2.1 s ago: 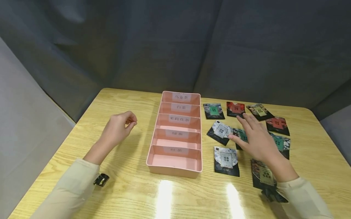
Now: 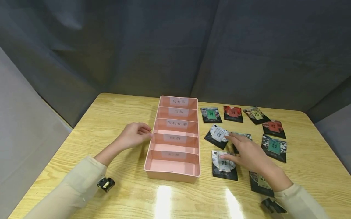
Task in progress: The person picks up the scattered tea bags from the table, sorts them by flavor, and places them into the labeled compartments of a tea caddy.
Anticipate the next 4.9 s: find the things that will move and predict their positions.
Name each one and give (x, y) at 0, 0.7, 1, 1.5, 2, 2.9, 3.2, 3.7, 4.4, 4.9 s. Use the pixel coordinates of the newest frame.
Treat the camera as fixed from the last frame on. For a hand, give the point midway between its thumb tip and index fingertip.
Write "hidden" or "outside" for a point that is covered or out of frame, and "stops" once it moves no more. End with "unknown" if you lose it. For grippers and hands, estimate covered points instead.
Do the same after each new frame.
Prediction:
right hand: (227, 145) (225, 154) (226, 156) (226, 158) (226, 159) (226, 158) (226, 158) (226, 157) stops

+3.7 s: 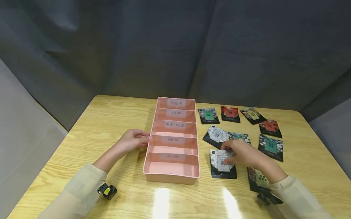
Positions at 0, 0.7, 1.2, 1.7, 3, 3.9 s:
white and black tea bag: (223, 164) (222, 164) (221, 164) (221, 162) (219, 144) (218, 131)
right hand: (225, 158) (225, 156) (225, 155) (228, 155) (225, 138) (225, 126)

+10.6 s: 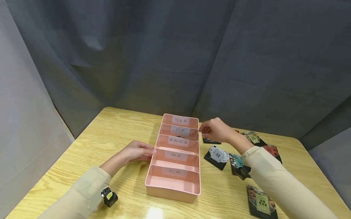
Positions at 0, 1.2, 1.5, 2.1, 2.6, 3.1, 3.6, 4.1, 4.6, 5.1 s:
right hand: (205, 134) (219, 145) (222, 146) (223, 149) (221, 152) (215, 153) (217, 154) (218, 155) (219, 152) (219, 149)

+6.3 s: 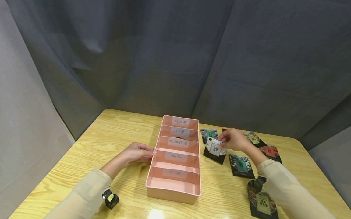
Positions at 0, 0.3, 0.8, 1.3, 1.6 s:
white and black tea bag: (216, 150) (215, 146) (216, 141) (213, 134) (210, 131)
right hand: (222, 144) (222, 140) (223, 135) (222, 130) (219, 126)

